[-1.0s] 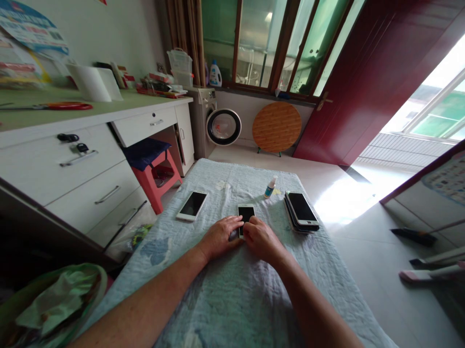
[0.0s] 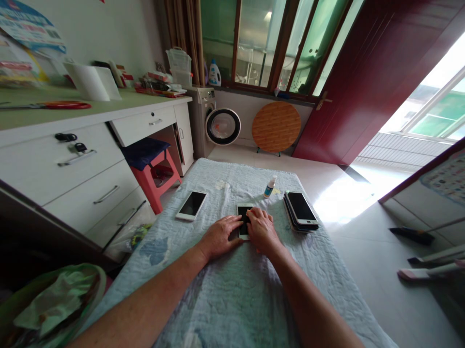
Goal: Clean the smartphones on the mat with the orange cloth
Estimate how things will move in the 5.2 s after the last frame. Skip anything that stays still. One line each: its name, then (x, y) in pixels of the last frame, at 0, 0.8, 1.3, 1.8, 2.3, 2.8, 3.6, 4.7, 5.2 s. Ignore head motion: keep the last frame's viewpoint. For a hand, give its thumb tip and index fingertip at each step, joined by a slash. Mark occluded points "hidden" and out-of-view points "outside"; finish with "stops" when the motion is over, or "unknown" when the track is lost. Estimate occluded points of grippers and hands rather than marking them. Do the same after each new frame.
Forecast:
orange cloth: (251, 213) hidden hidden hidden hidden hidden hidden (242, 220) (247, 219)
left hand: (246, 243)/(246, 223) (245, 242)/(248, 222) (240, 241)/(245, 218) (240, 241)/(243, 215) (240, 240)/(243, 216) (240, 239)/(243, 213) (240, 239)/(243, 213) (245, 240)/(249, 229) (247, 240)/(247, 227)
right hand: (249, 224)/(245, 216) (247, 228)/(241, 227) (238, 236)/(233, 240) (238, 233)/(234, 234) (237, 235)/(234, 236) (238, 230)/(234, 227) (238, 230)/(234, 226) (245, 225)/(241, 231) (248, 221)/(246, 227)

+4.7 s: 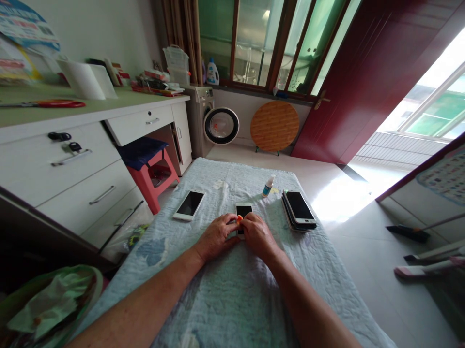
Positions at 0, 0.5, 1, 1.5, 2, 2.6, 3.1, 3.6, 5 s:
orange cloth: (240, 219) (246, 218) (242, 220) (241, 224) (243, 221) (243, 221) (257, 244) (244, 228) (243, 225)
left hand: (243, 240)/(247, 228) (245, 240)/(246, 226) (245, 240)/(245, 226) (244, 241)/(244, 220) (244, 242)/(244, 220) (244, 241)/(243, 221) (243, 241)/(242, 222) (243, 240)/(243, 223) (243, 241)/(240, 213)
right hand: (243, 224)/(239, 230) (246, 221)/(244, 227) (243, 224)/(241, 232) (245, 227)/(241, 232) (248, 225)/(243, 229) (245, 225)/(242, 230) (253, 228)/(252, 234) (246, 231)/(246, 239) (245, 227)/(244, 235)

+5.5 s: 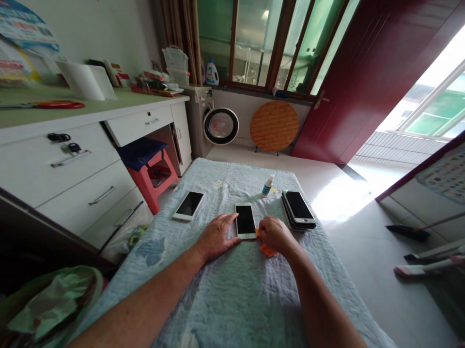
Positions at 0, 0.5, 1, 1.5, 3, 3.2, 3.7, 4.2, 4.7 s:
white smartphone with pale gold back: (246, 221) (245, 222) (245, 221) (237, 216) (239, 222) stops
orange cloth: (266, 248) (264, 246) (261, 241) (250, 237) (251, 231) (249, 231) (243, 223) (240, 228) (245, 214)
left hand: (239, 239)/(240, 215) (239, 240)/(240, 218) (239, 240)/(241, 222) (240, 231)/(237, 220) (238, 241)/(240, 220) (235, 241)/(239, 223) (237, 243)/(232, 228) (241, 240)/(234, 229) (241, 242)/(239, 227)
right hand: (263, 231)/(259, 237) (260, 229)/(257, 233) (260, 226)/(257, 227) (251, 227)/(249, 225) (251, 220)/(249, 220) (250, 224)/(246, 224) (250, 226)/(244, 227) (246, 230)/(243, 235) (244, 220)/(240, 223)

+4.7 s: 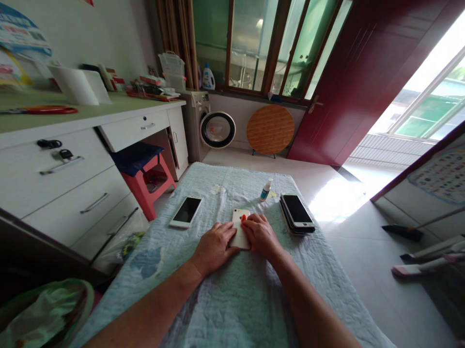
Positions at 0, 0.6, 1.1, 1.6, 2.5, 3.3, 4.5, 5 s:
orange cloth: (244, 219) (235, 233) (246, 240) (230, 239) (232, 237) (254, 247) (261, 256) (255, 226)
left hand: (241, 249)/(238, 233) (240, 247)/(238, 228) (232, 248)/(237, 229) (230, 237)/(239, 231) (232, 239)/(238, 230) (230, 247)/(236, 229) stops
right hand: (243, 225)/(240, 229) (235, 239)/(232, 244) (251, 245)/(244, 250) (232, 246)/(230, 251) (235, 244)/(234, 248) (248, 238)/(245, 243) (251, 241)/(248, 242) (258, 217)/(258, 217)

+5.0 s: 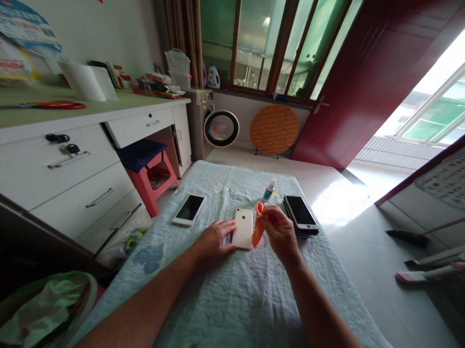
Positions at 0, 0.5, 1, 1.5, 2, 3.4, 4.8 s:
orange cloth: (258, 226) (267, 251) (262, 237) (257, 226) (244, 237) (245, 220) (258, 212)
right hand: (261, 218)/(261, 217) (265, 237)/(263, 240) (264, 239)/(264, 242) (253, 221)/(251, 223) (245, 239)/(242, 243) (246, 220)/(243, 224) (258, 216)/(254, 214)

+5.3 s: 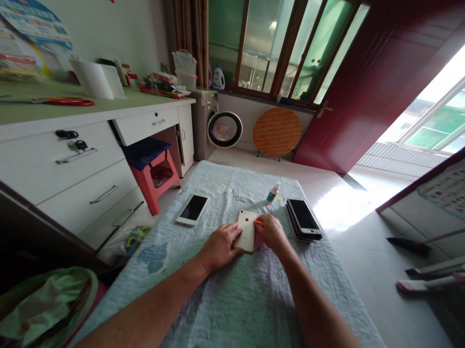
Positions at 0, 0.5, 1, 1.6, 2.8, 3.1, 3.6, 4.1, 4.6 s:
orange cloth: (259, 223) (256, 248) (253, 227) (254, 219) (259, 222) (259, 235) (246, 229) (252, 218) (251, 218)
left hand: (245, 250)/(245, 235) (244, 250)/(244, 236) (245, 251)/(246, 234) (241, 250)/(245, 235) (244, 250)/(244, 236) (242, 240)/(237, 241) (231, 230)/(234, 233) (228, 231)/(237, 216) (234, 233)/(241, 223)
right hand: (258, 223)/(255, 225) (262, 255)/(259, 263) (253, 229)/(247, 232) (253, 219)/(249, 222) (259, 223)/(254, 224) (260, 236)/(256, 240) (248, 230)/(242, 234) (253, 221)/(247, 224) (251, 221)/(245, 223)

